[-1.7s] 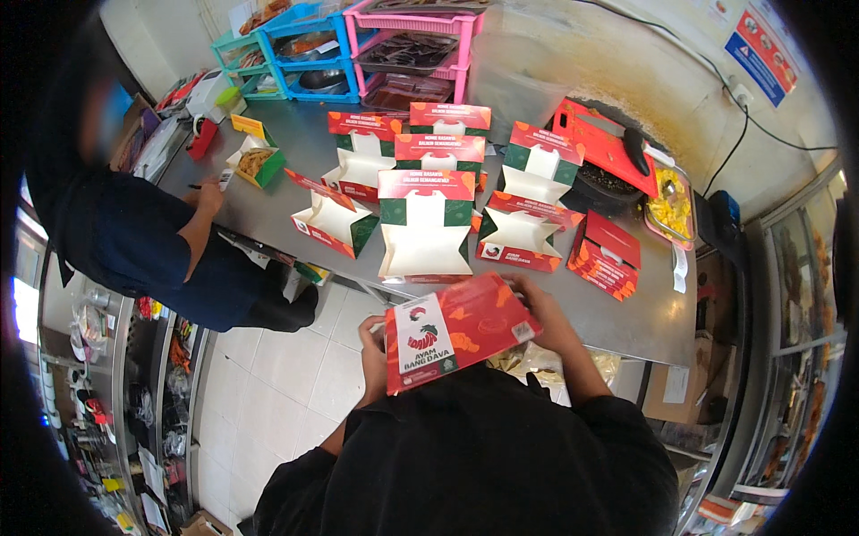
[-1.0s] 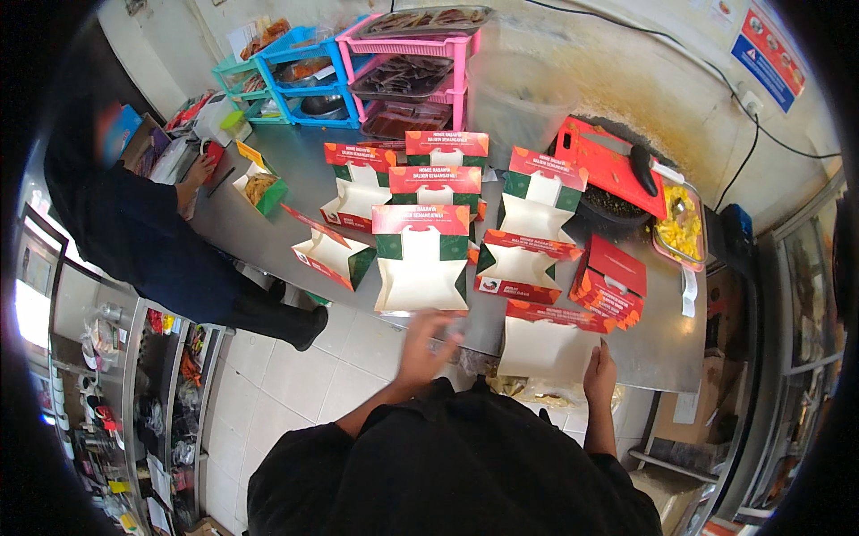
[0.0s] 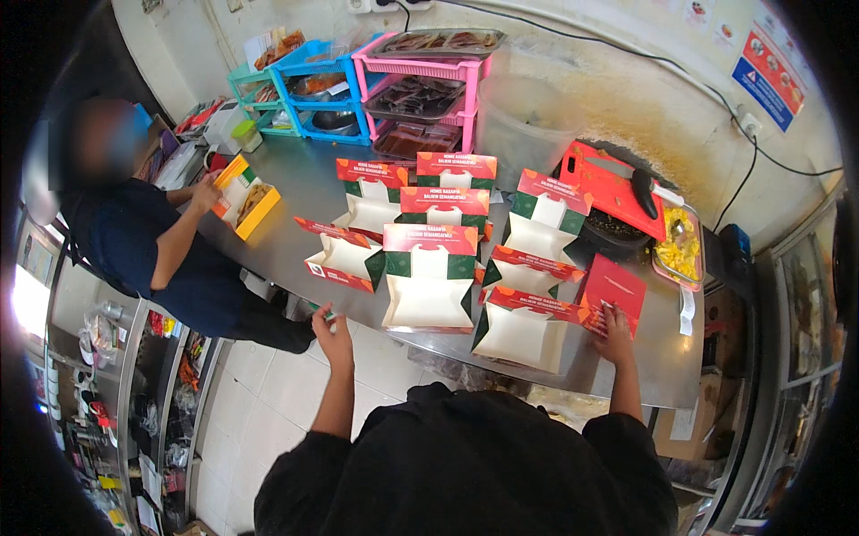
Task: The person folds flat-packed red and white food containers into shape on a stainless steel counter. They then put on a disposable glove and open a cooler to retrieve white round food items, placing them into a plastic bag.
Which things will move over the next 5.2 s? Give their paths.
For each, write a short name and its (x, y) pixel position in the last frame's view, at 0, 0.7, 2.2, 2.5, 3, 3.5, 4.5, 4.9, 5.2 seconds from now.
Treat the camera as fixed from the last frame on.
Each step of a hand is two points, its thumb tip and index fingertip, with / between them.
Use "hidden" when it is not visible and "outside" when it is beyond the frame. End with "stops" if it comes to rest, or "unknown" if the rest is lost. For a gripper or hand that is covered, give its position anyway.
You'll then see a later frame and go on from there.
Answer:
red and white food box: (612, 296) (678, 327) (630, 393) (598, 400) (634, 361) (647, 263) stops
red and white food box: hidden (612, 305) (612, 305) (612, 305) (616, 314) (643, 351) (632, 384) (618, 379) (628, 372)
left hand: (340, 314)/(329, 304) (354, 361)/(348, 353) (544, 399)/(545, 360) (509, 412)/(516, 361) (568, 362)/(543, 335) (583, 282)/(560, 278) (609, 342)/(621, 351) (586, 334)/(591, 344) (602, 393)/(590, 355)
right hand: (598, 332)/(609, 308) (670, 326)/(675, 324) (615, 418)/(617, 396) (638, 366)/(638, 343) (590, 343)/(597, 316) (627, 377)/(637, 353) (635, 399)/(656, 374) (624, 432)/(630, 403) (629, 418)/(627, 408)

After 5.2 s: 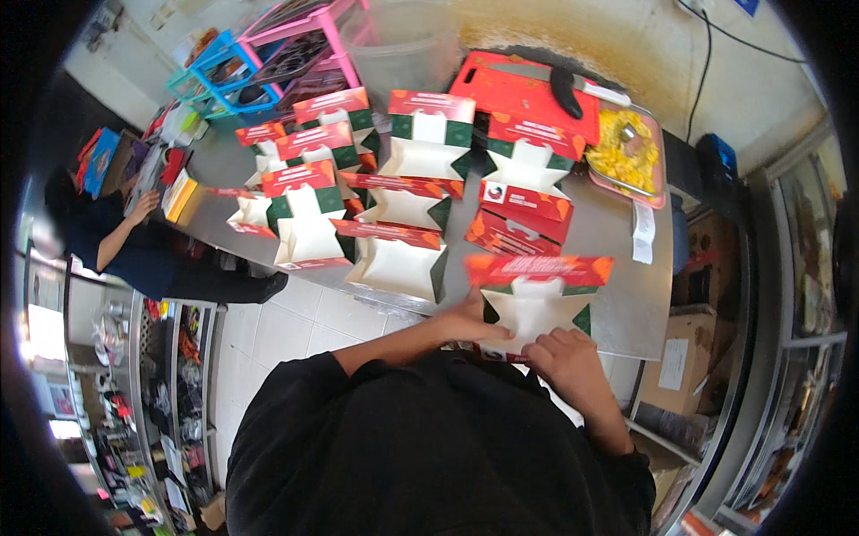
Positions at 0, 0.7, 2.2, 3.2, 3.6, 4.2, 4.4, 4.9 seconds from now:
red and white food box: (534, 307) (495, 338) (508, 311) (514, 218) stops
red and white food box: (514, 232) (515, 240) (531, 265) (553, 319) (525, 309) (548, 302) (547, 332) (533, 309)
left hand: (507, 331)/(502, 285) (436, 307)/(439, 278) (455, 291)/(448, 261) (524, 325)/(534, 309) (509, 275)/(508, 278) (501, 322)/(495, 259) (494, 325)/(495, 277) (480, 310)/(486, 292)
right hand: (535, 367)/(529, 354) (546, 273)/(552, 250) (509, 341)/(511, 317) (552, 351)/(565, 306) (538, 358)/(538, 334) (523, 374)/(509, 361) (532, 375)/(522, 355) (586, 360)/(577, 338)

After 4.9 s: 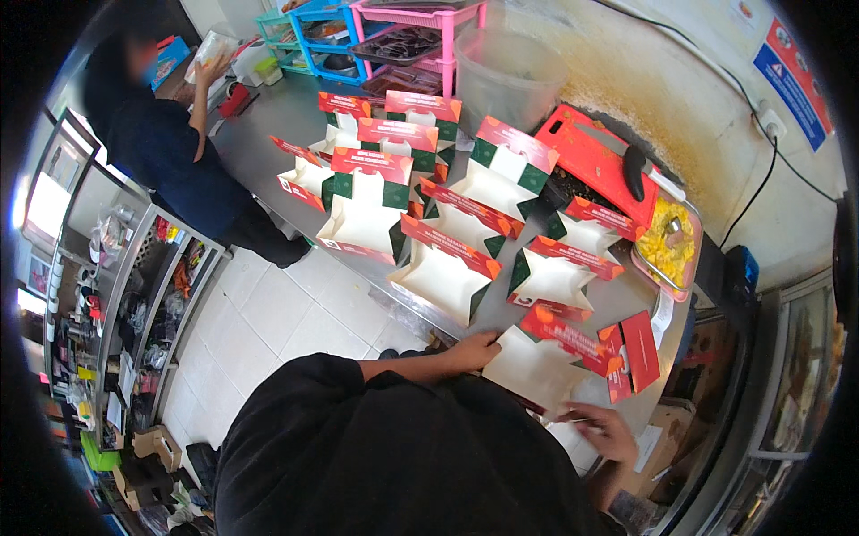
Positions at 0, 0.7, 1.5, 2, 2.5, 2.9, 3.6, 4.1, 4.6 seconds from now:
red and white food box: (548, 359) (555, 329) stops
red and white food box: (629, 355) (626, 357) (624, 358) (624, 359) (647, 369) (654, 397) (458, 309) (461, 284) (511, 362)
left hand: (499, 346)/(508, 330) (517, 342)/(511, 312) (513, 179)/(511, 159) (571, 256)/(558, 248) (596, 304)/(610, 274) (559, 427)/(623, 391) (425, 272)/(441, 279) (404, 236)/(412, 217) (414, 352)/(452, 254)
right hand: (580, 418)/(578, 396) (606, 379)/(627, 370) (594, 378)/(619, 375) (592, 379)/(618, 375) (611, 380)/(624, 384) (662, 432)/(674, 399) (472, 392)/(485, 346) (448, 399)/(439, 365) (565, 376)/(609, 347)

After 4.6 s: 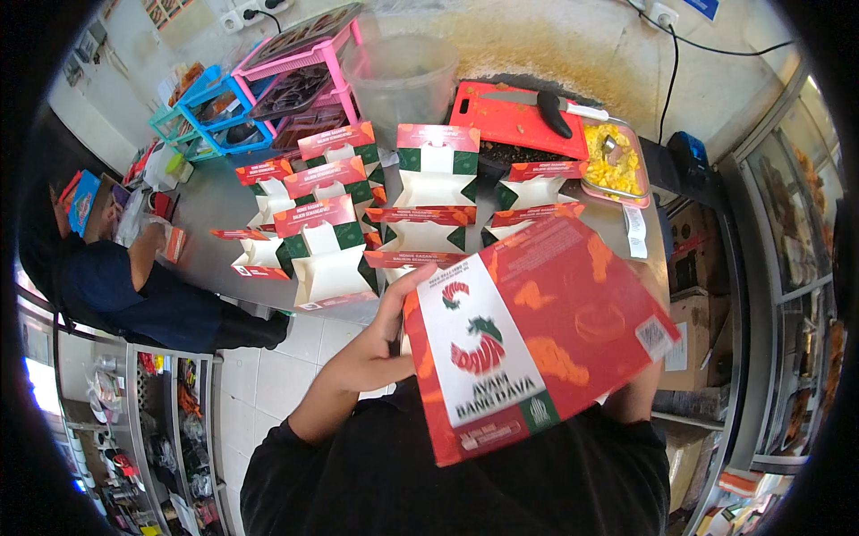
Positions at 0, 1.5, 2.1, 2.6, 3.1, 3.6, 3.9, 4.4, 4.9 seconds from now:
red and white food box: (530, 335) (233, 192) (232, 181) stops
left hand: (439, 368)/(429, 267) (233, 207)/(235, 215) (221, 290)/(217, 289) (313, 403)/(312, 401) (303, 343)/(301, 338) (319, 372)/(317, 368) (329, 356)/(327, 353) (279, 361)/(275, 365) (219, 206)/(208, 204)
right hand: (579, 323)/(606, 279) (305, 258)/(284, 238) (358, 173)/(330, 177) (391, 170)/(364, 177) (465, 181)/(434, 163) (542, 190)/(525, 167) (578, 274)/(570, 248) (570, 191)/(574, 159) (535, 222)/(530, 192)

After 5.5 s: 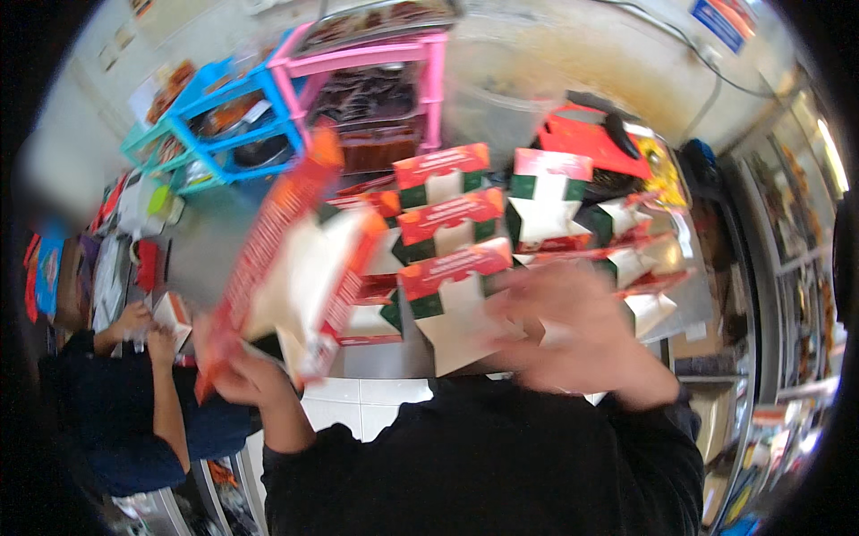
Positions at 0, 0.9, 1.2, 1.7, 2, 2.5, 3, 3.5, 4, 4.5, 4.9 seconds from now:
red and white food box: (295, 275) (709, 286) (711, 323) (729, 357) (708, 267) (696, 245) stops
clear plastic glove: hidden hidden hidden hidden hidden hidden hidden (557, 87) (631, 133) (624, 468) outside
left hand: (220, 339)/(203, 323) (696, 303)/(693, 284) (730, 324)/(721, 312) (697, 346)/(709, 303) (704, 295)/(696, 246) (516, 287)/(499, 260) (319, 430)/(319, 428) (306, 470)/(302, 468) (496, 229)/(471, 183) (625, 422)/(609, 412) outside
right hand: (526, 348)/(510, 315) (723, 297)/(736, 273) (749, 293)/(751, 277) (751, 307)/(752, 294) (728, 272)/(724, 270) (736, 221)/(736, 222) (549, 113)/(541, 106) (557, 85)/(555, 89) (660, 163)/(639, 122) (649, 495)/(674, 444) outside

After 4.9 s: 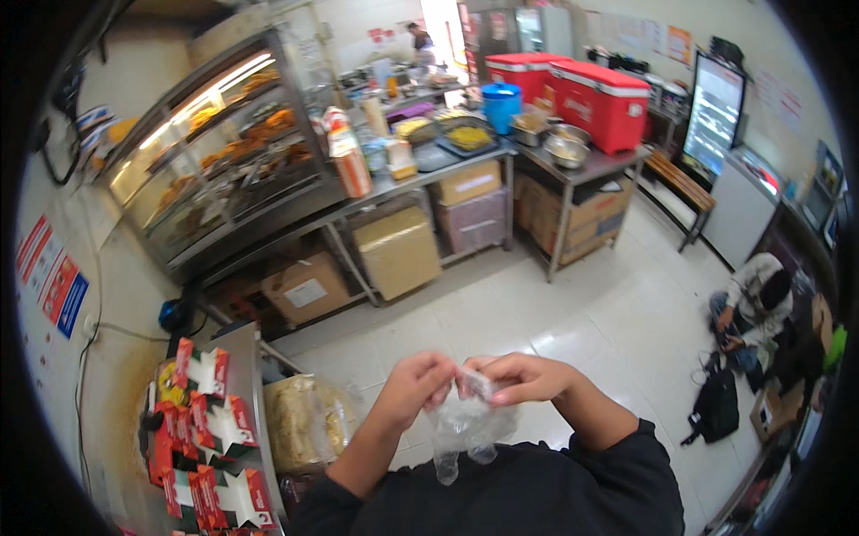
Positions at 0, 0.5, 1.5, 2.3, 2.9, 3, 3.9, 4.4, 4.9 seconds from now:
clear plastic glove: (467, 422) (594, 305) (632, 172) (644, 130) stops
left hand: (445, 363)/(450, 374) (595, 271)/(604, 280) (622, 176)/(623, 164) (641, 138)/(640, 134) (654, 147)/(655, 143) (658, 149)/(659, 146) (633, 123)/(628, 123) (633, 124)/(626, 120) (651, 140)/(648, 137)
right hand: (489, 397)/(466, 395) (629, 284)/(598, 269) (637, 175)/(628, 170) (644, 136)/(646, 137) (655, 123)/(640, 118) (660, 123)/(644, 117) stops

